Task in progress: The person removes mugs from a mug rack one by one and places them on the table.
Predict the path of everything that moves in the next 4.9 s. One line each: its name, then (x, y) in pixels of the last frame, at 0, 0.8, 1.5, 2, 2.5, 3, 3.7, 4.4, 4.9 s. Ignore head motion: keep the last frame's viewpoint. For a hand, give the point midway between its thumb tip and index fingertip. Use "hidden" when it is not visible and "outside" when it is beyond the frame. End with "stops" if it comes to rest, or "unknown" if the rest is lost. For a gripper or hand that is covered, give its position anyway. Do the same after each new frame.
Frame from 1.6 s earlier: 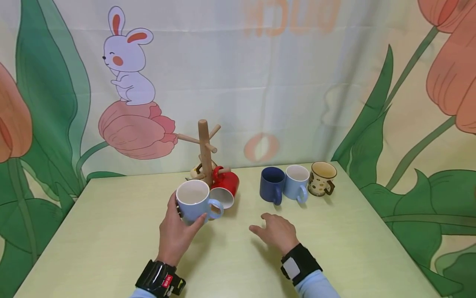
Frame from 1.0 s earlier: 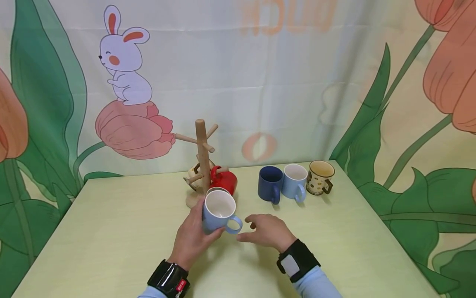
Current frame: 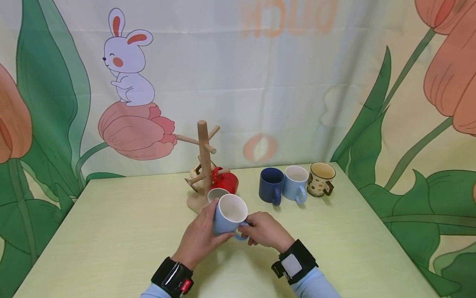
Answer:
light blue mug: (231, 215) (239, 213) (273, 209) (308, 209) (328, 203) stops
left hand: (222, 210) (209, 213) (198, 220) (199, 220) (198, 221) (198, 221) (197, 220) (193, 213) (190, 202)
right hand: (234, 221) (245, 216) (274, 213) (304, 212) (320, 209) (322, 211) (323, 213) (323, 199) (292, 195)

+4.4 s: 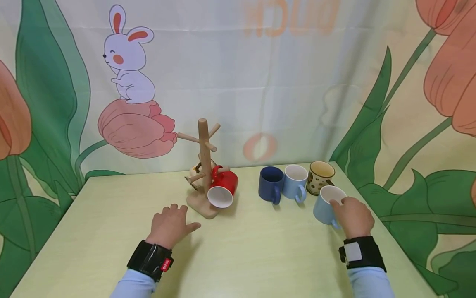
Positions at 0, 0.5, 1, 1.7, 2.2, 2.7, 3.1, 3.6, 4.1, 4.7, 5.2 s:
left hand: (192, 211) (190, 201) (190, 189) (194, 182) (193, 182) (199, 184) (204, 186) (201, 185) (185, 178) (184, 173) (192, 166)
right hand: (322, 198) (292, 194) (249, 196) (226, 172) (221, 167) (224, 163) (223, 161) (225, 164) (204, 185) (206, 187) (212, 185)

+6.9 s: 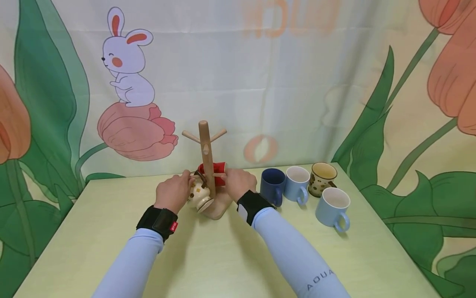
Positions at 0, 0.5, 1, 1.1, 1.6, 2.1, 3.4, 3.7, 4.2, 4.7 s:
left hand: (191, 177) (191, 178) (191, 178) (190, 178) (185, 183) (176, 192) (189, 190) (190, 188) stops
right hand: (221, 176) (221, 173) (221, 172) (221, 172) (227, 173) (235, 195) (247, 218) stops

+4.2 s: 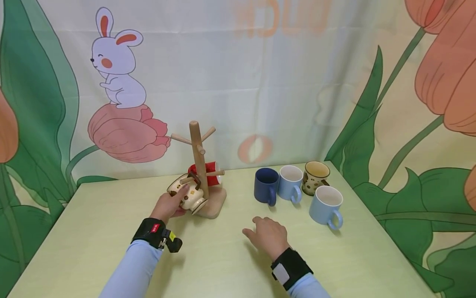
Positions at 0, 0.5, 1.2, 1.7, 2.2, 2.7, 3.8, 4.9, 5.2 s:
cream mug with brown spots: (188, 195) (188, 195) (178, 198) (173, 203) (180, 211) (197, 216) (230, 215) (232, 216) (240, 215)
left hand: (185, 187) (184, 185) (176, 189) (173, 192) (178, 200) (195, 201) (225, 206) (223, 206) (210, 214)
right hand: (243, 218) (243, 219) (242, 220) (243, 220) (242, 219) (241, 219) (232, 219) (235, 217) (243, 215)

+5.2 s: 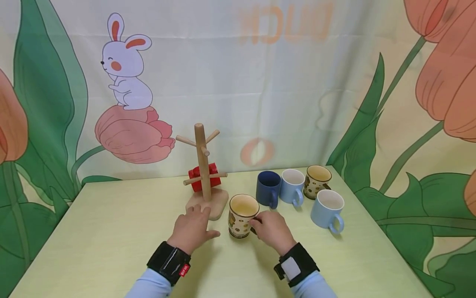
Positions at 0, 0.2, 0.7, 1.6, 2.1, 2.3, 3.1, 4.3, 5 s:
cream mug with brown spots: (242, 216) (249, 215) (269, 215) (297, 212) (304, 210) stops
left hand: (212, 215) (204, 220) (194, 219) (195, 220) (196, 221) (197, 221) (196, 221) (189, 207) (188, 184)
right hand: (245, 216) (251, 215) (268, 215) (291, 213) (297, 210) (297, 211) (297, 212) (273, 200) (233, 182)

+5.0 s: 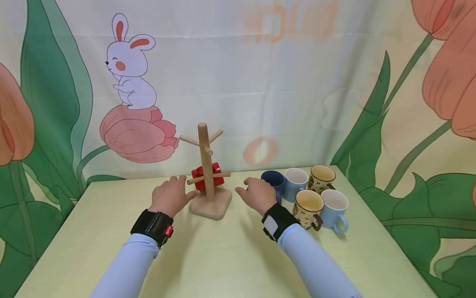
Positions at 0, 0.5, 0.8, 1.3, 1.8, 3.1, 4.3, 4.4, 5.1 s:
left hand: (191, 183) (193, 182) (192, 181) (196, 186) (203, 191) (184, 184) (191, 169) stops
right hand: (236, 182) (224, 175) (222, 173) (224, 172) (224, 168) (202, 189) (204, 197) (205, 196) (204, 189)

